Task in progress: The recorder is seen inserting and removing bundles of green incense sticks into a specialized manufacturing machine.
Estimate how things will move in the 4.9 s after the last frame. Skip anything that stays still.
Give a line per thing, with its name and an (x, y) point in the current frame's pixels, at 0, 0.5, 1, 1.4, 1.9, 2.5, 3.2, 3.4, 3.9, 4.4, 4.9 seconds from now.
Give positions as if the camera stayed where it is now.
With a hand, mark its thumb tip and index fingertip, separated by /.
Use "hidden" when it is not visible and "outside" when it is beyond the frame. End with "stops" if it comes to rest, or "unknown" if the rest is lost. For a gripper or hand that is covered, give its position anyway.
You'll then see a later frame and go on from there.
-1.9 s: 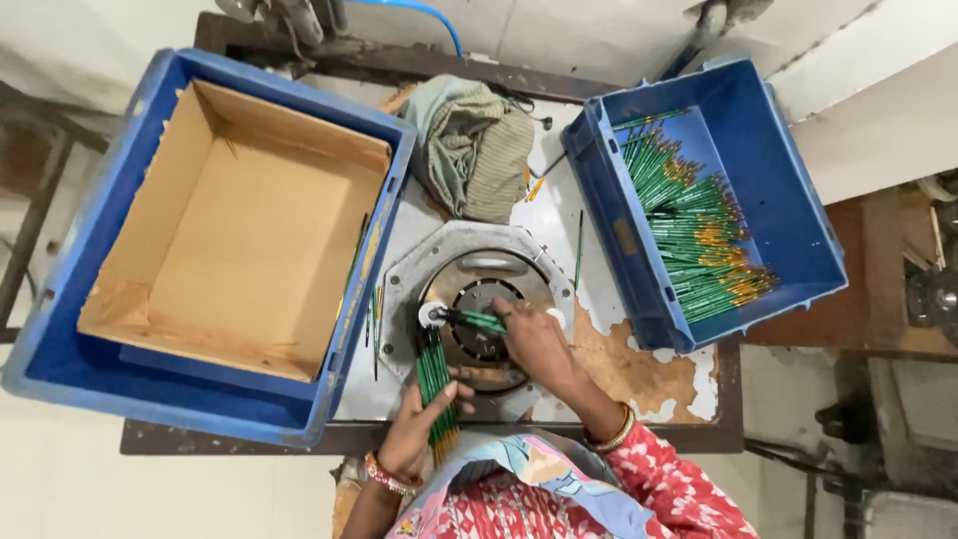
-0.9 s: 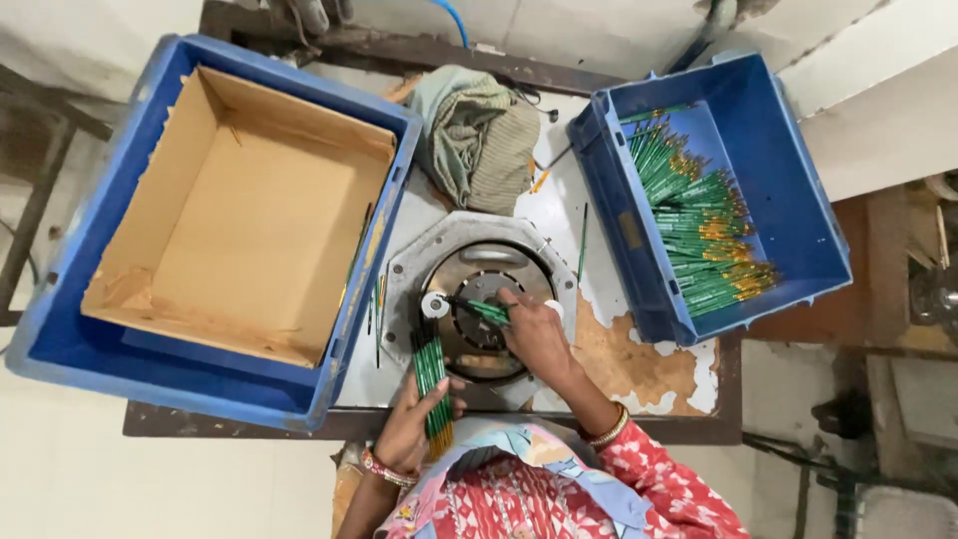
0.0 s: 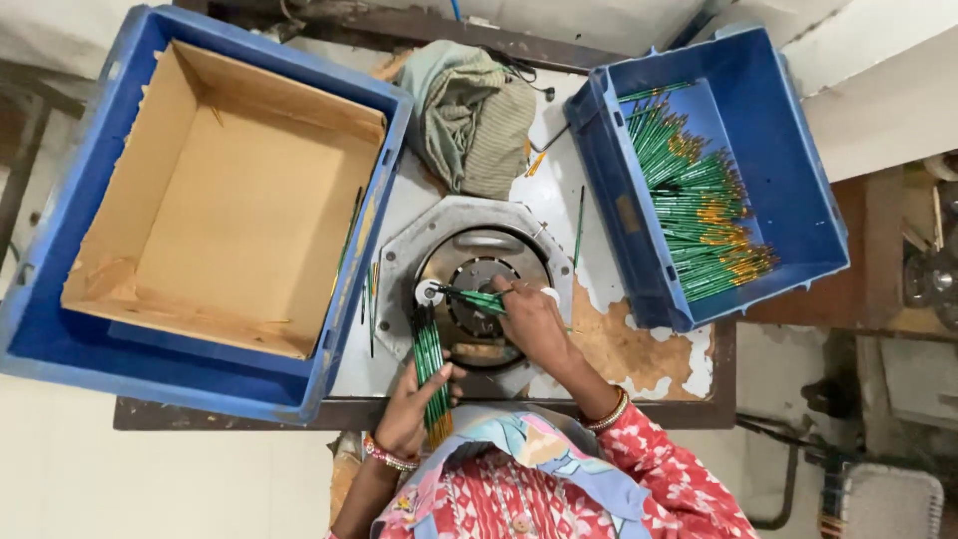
bundle of green sticks: (431, 371) (442, 362) (438, 363) (441, 366) (444, 373) (414, 364) (427, 365) (472, 358) (438, 368) (433, 360) (438, 373)
bundle of green sticks: (479, 301) (505, 311) (507, 311) (514, 309) (512, 312) (527, 336) (686, 219) hidden hidden hidden hidden
left hand: (445, 369)/(446, 358) (467, 364)/(477, 360) (476, 379)/(477, 363) (475, 378)/(476, 366) (475, 386)/(477, 376) (431, 363)/(424, 338) (445, 364)/(444, 351) (486, 372)/(486, 357) (450, 364)/(451, 346) (457, 376)/(455, 362) (450, 361)/(445, 345)
right hand: (505, 321)/(499, 283) (485, 337)/(492, 334) (484, 334)/(495, 328) (490, 332)/(503, 338) (488, 338)/(497, 341) (515, 371)/(511, 357) (654, 244)/(660, 238) (507, 360)/(518, 350) (530, 311)/(527, 306) (499, 318)/(495, 313) (523, 306)/(523, 289)

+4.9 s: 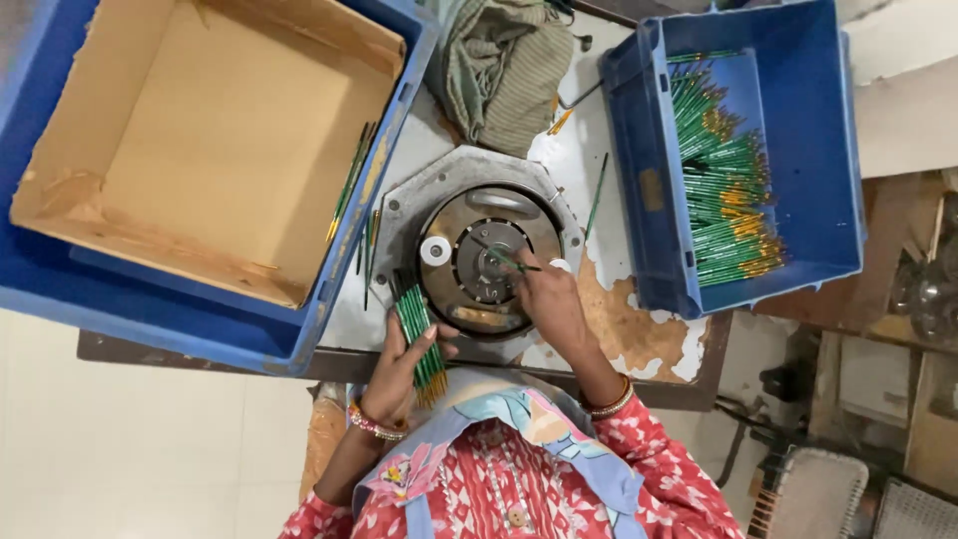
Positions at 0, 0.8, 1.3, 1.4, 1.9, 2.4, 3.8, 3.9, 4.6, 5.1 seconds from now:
bundle of green sticks: (418, 335) (414, 328) (422, 334) (422, 331) (415, 330) (407, 321) (402, 325) (405, 326) (395, 323) (403, 336)
bundle of green sticks: (513, 264) (487, 254) (452, 310) (472, 308) (478, 261) (538, 286) (486, 276) (443, 307) (475, 267) (459, 266)
left hand: (432, 324)/(428, 306) (429, 325)/(425, 305) (442, 342)/(440, 321) (440, 343)/(441, 320) (428, 336)/(429, 319) (430, 332)/(431, 313) (427, 344)/(423, 330) (430, 345)/(427, 331) (420, 343)/(414, 327) (411, 340)/(411, 320)
right hand: (515, 273)/(517, 255) (506, 273)/(506, 252) (476, 310)/(476, 296) (484, 321)/(489, 310) (500, 271)/(496, 247) (511, 302)/(509, 285) (479, 291)/(479, 274) (469, 316)/(466, 302) (483, 287)/(473, 266) (491, 279)/(487, 254)

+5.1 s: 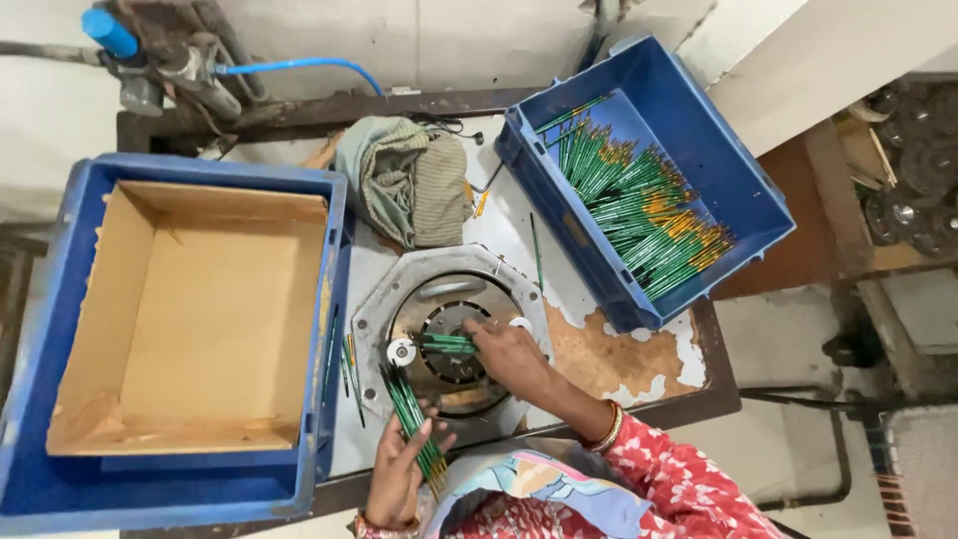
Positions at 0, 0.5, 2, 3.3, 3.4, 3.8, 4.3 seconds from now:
bundle of green sticks: (413, 424) (412, 425) (400, 425) (399, 429) (404, 432) (387, 423) (412, 408)
bundle of green sticks: (446, 344) (429, 401) (452, 340) (447, 341) (442, 353) (475, 337) (482, 336)
left hand: (421, 426)/(418, 406) (430, 432)/(425, 418) (423, 432)/(418, 418) (414, 423)/(416, 411) (411, 426)/(415, 417) (410, 426)/(411, 407) (439, 415)/(454, 409)
right hand: (478, 348)/(468, 327) (459, 405)/(447, 383) (469, 354)/(457, 332) (480, 356)/(469, 331) (481, 353)/(464, 334) (476, 357)/(469, 338) (467, 363)/(471, 371)

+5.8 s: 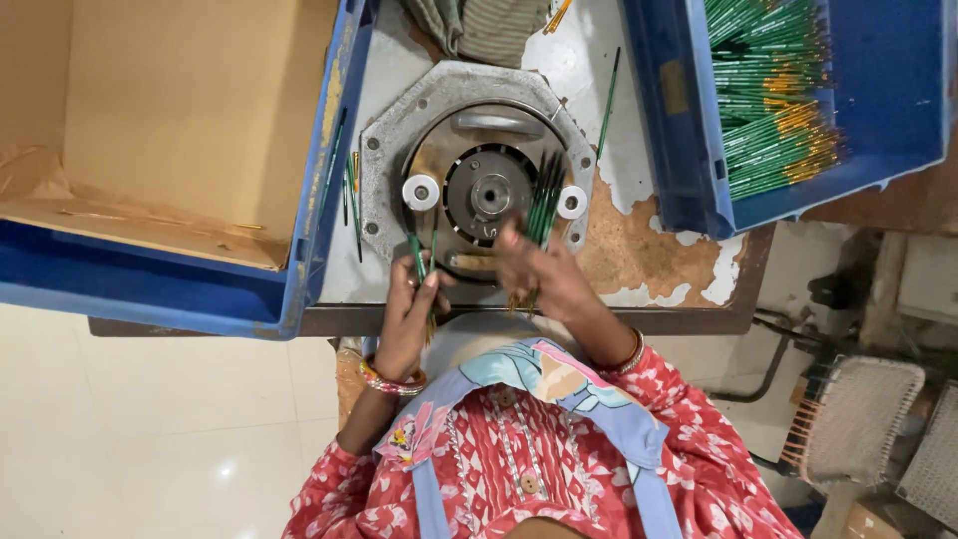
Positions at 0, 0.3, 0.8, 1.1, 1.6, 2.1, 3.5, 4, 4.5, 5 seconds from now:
bundle of green sticks: (421, 266) (414, 274) (430, 258) (403, 273) (424, 302) (414, 277) hidden hidden hidden hidden
bundle of green sticks: (540, 213) (526, 243) (574, 232) (492, 207) (455, 282) (483, 207) (553, 210) (488, 201) (747, 124) hidden
open cardboard box: (157, 117) (157, 117) (157, 117) (157, 117) (157, 117) (157, 117) (157, 117) (157, 117) (157, 117) (132, 19)
left hand: (437, 275)/(437, 265) (428, 290)/(437, 271) (436, 280)/(449, 273) (416, 271)/(427, 258) (442, 306)/(446, 293) (421, 291)/(429, 271) (437, 286)/(428, 259) (427, 287)/(424, 269) (150, 280)/(48, 288) (80, 142)/(11, 135)
right hand: (509, 237)/(513, 248) (493, 255)/(494, 246) (543, 247)/(539, 233) (514, 223)/(514, 192) (488, 285)/(470, 254) (502, 221)/(497, 188) (525, 231)/(529, 203) (508, 215)/(501, 188) (750, 147)/(766, 111) (698, 145)/(708, 151)

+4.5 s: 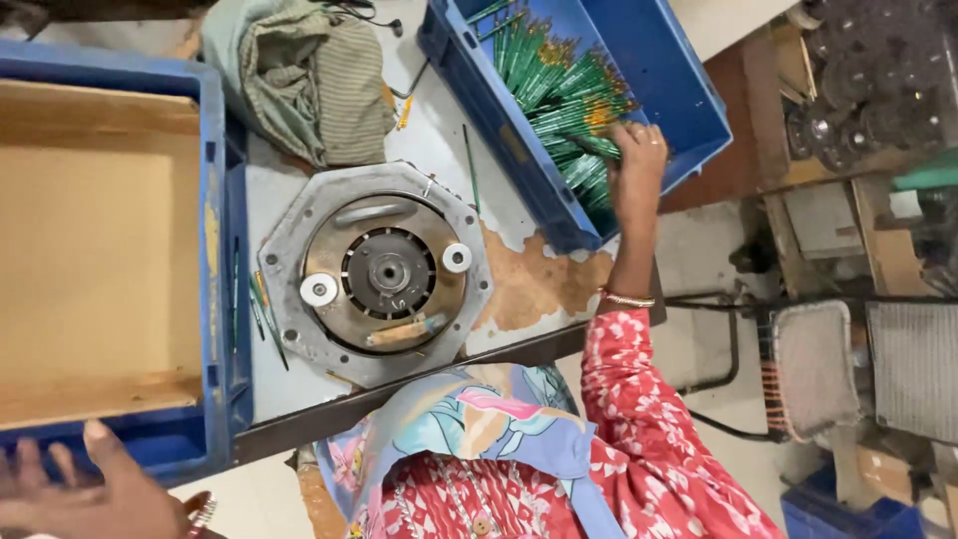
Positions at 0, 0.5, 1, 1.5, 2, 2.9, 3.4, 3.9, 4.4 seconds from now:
open cardboard box: (93, 255) (29, 211) outside outside outside stops
pair of green sticks: (227, 234) (227, 234) (227, 234) (227, 234) (168, 211) (397, 333) (478, 242) (360, 323) (438, 318)
left hand: (102, 435)/outside (4, 328)/outside outside outside (143, 242)/(135, 234) (383, 378)/(397, 358) (382, 343)/(398, 342) (367, 357)/(377, 342) (411, 367)/(417, 359)
right hand: (606, 161)/(605, 133) (570, 171)/(580, 173) (581, 171)/(590, 173) (581, 172)/(590, 174) (578, 173)/(588, 176) (409, 331)/(404, 329) (483, 237)/(478, 244) (421, 268)/(425, 265) (435, 325)/(439, 311)

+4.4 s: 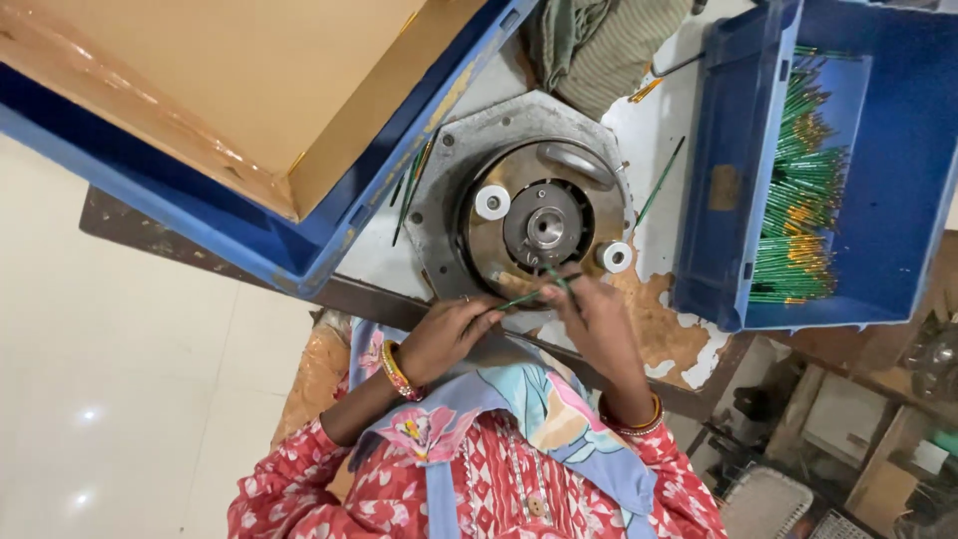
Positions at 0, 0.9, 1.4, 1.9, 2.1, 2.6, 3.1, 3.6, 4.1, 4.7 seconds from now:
pair of green sticks: (536, 290) (775, 256) hidden hidden hidden hidden hidden hidden hidden hidden
small bunch of green sticks: (412, 180) (412, 180) (412, 180) (437, 138) (429, 184) (525, 364) (689, 283) (593, 309) (612, 291) (641, 290)
left hand: (496, 318)/(501, 314) (405, 236)/(397, 231) (403, 202)/(373, 153) (392, 166)/(391, 156) (398, 215)/(386, 214) (534, 354)/(521, 387) (407, 282)/(422, 261) (415, 285)/(418, 272) (408, 280)/(410, 271) (514, 261)/(527, 256)
right hand: (544, 297)/(554, 286) (759, 248)/(749, 253) (780, 266)/(791, 264) (780, 260)/(783, 266) (790, 272)/(799, 267) (534, 333)/(519, 308) (665, 307)/(637, 313) (591, 302)/(562, 313) (629, 261)/(611, 263) (631, 286)/(609, 279)

